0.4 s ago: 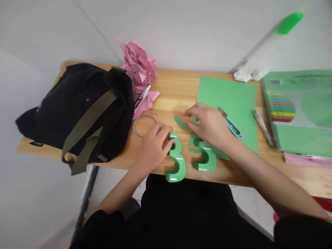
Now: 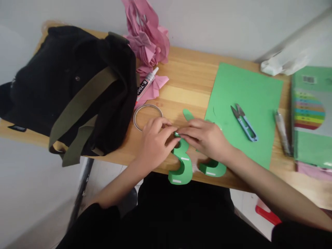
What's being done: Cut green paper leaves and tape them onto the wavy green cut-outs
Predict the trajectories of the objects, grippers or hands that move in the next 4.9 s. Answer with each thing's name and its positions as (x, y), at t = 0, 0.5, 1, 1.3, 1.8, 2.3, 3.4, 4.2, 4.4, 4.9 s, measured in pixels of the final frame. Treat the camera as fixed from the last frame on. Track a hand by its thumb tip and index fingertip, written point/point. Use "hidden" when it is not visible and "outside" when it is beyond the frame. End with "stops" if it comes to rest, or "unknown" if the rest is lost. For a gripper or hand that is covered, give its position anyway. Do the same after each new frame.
wavy green paper cut-out: (184, 159) (181, 158) (182, 160) (184, 161) (207, 165) stops
thin white tape roll: (148, 118) (148, 118) (148, 118) (148, 118) (148, 118) (148, 118) (148, 118) (148, 118) (150, 119) (185, 132)
left hand: (179, 137)/(177, 130) (178, 137)/(176, 129) (178, 137)/(176, 130) (178, 137)/(178, 132) (171, 136)/(178, 129) (175, 132)/(186, 127) (169, 125)/(180, 116) (158, 118)/(158, 111) (161, 128)/(154, 121) (187, 144)/(183, 129)
right hand: (181, 135)/(176, 135) (180, 135)/(175, 135) (182, 134)/(180, 136) (196, 127)/(200, 127) (319, 123)/(307, 122) outside (292, 92)/(285, 95) (259, 103)/(254, 103) (249, 117)/(249, 115) (265, 148)/(252, 135)

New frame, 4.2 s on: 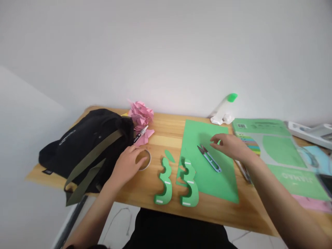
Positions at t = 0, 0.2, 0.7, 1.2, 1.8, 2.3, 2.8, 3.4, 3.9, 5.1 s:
thin white tape roll: (141, 160) (141, 159) (157, 167) (184, 202) (196, 184) (203, 185) (206, 192) (207, 201) (205, 207) (200, 215)
left hand: (146, 158)/(147, 153) (148, 165)/(144, 160) (157, 172)/(156, 164) (188, 225)/(186, 185) (185, 182)/(185, 174) (195, 192)/(199, 180) (210, 212)/(214, 216) (213, 217)/(219, 217) (215, 222)/(221, 226) (202, 214)/(202, 194)
right hand: (212, 143)/(211, 143) (209, 153)/(211, 152) (198, 172)/(194, 165) (194, 192)/(186, 182) (215, 200)/(213, 177) (208, 208)/(215, 189) (206, 217)/(208, 208) (218, 212)/(216, 208) (225, 208)/(223, 196) (207, 194)/(206, 186)

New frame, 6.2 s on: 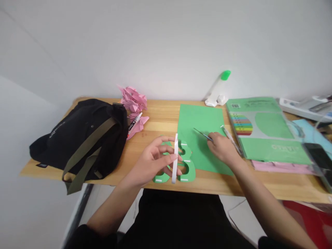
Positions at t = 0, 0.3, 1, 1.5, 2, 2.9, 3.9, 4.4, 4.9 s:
thin white tape roll: (175, 162) (177, 161) (181, 162) (165, 163) (138, 152) (133, 158) stops
blue thread snips: (206, 136) (199, 150) (197, 150) (196, 142) (202, 141) (199, 140) (196, 155) stops
small white tape piece: hidden hidden hidden (165, 135) (172, 141) (186, 152) stops
left hand: (180, 156)/(177, 142) (181, 154)/(179, 141) (185, 156)/(184, 142) (168, 156)/(164, 136) (154, 152)/(154, 141) (185, 157)/(183, 161) stops
right hand: (210, 140)/(208, 143) (205, 148)/(212, 163) (196, 149)/(210, 163) (195, 141)/(202, 152) (201, 139)/(202, 153) (191, 145)/(190, 147) (200, 150)/(199, 169) (200, 149)/(199, 169) (197, 151)/(200, 170)

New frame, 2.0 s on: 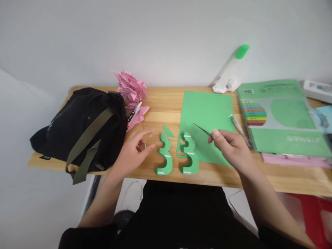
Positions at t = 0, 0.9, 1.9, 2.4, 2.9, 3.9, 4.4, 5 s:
thin white tape roll: (139, 145) (133, 151) stops
blue thread snips: (209, 133) (205, 133) (201, 150) (201, 150) (200, 150) (194, 162) (217, 136) (218, 138)
small white tape piece: (175, 134) (189, 146) (190, 144) (190, 143) (189, 144) (175, 133) (140, 131) (145, 129)
tiny white tape piece: hidden hidden hidden hidden hidden hidden (156, 138) (164, 136)
left hand: (155, 146)/(154, 133) (188, 152)/(186, 156) (187, 151)/(188, 155) (187, 150)/(187, 155) (187, 151)/(187, 156) (180, 158)/(174, 136) (147, 149)/(143, 134) (152, 153)/(149, 132)
right hand: (208, 132)/(208, 146) (196, 139)/(195, 140) (206, 144)/(203, 164) (206, 143)/(204, 164) (203, 145)/(205, 165) (191, 163)/(196, 168) (215, 138)/(223, 135) (164, 136)/(166, 144)

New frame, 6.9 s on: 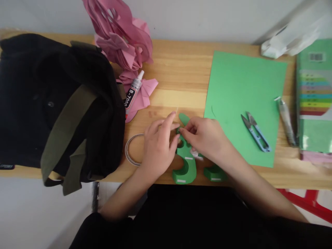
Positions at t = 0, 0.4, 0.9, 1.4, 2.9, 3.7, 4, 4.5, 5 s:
small white tape piece: (176, 111) (175, 112) (176, 111) (177, 112) (181, 113) (174, 110) (165, 109) (173, 105) (188, 113)
left hand: (176, 134)/(180, 112) (176, 134)/(179, 113) (177, 134)/(178, 113) (176, 134)/(179, 114) (178, 135)/(180, 114) (176, 136)/(176, 112) (173, 133)/(167, 111) (188, 129)/(180, 106) (191, 134)/(184, 118)
right hand: (182, 130)/(186, 138) (180, 130)/(191, 138) (189, 132)/(189, 135) (185, 134)/(178, 131) (185, 133)/(180, 130) (210, 123)/(211, 124) (307, 99)/(295, 102) (325, 90)/(324, 92) (301, 95)/(289, 95)

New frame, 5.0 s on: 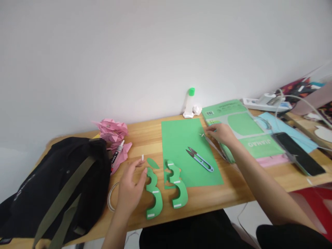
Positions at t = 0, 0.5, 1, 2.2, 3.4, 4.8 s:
small white tape piece: (143, 158) (157, 168) (152, 183) (152, 170) (147, 172) (150, 172)
left hand: (145, 169)/(143, 161) (156, 181)/(158, 172) (150, 192)/(155, 185) (156, 196)/(153, 178) (156, 196)/(153, 177) (158, 196)/(150, 175)
right hand: (209, 132)/(205, 133) (164, 163)/(162, 161) (155, 181)/(157, 185) (153, 169)/(156, 170) (148, 169)/(149, 172) (151, 169)/(150, 168)

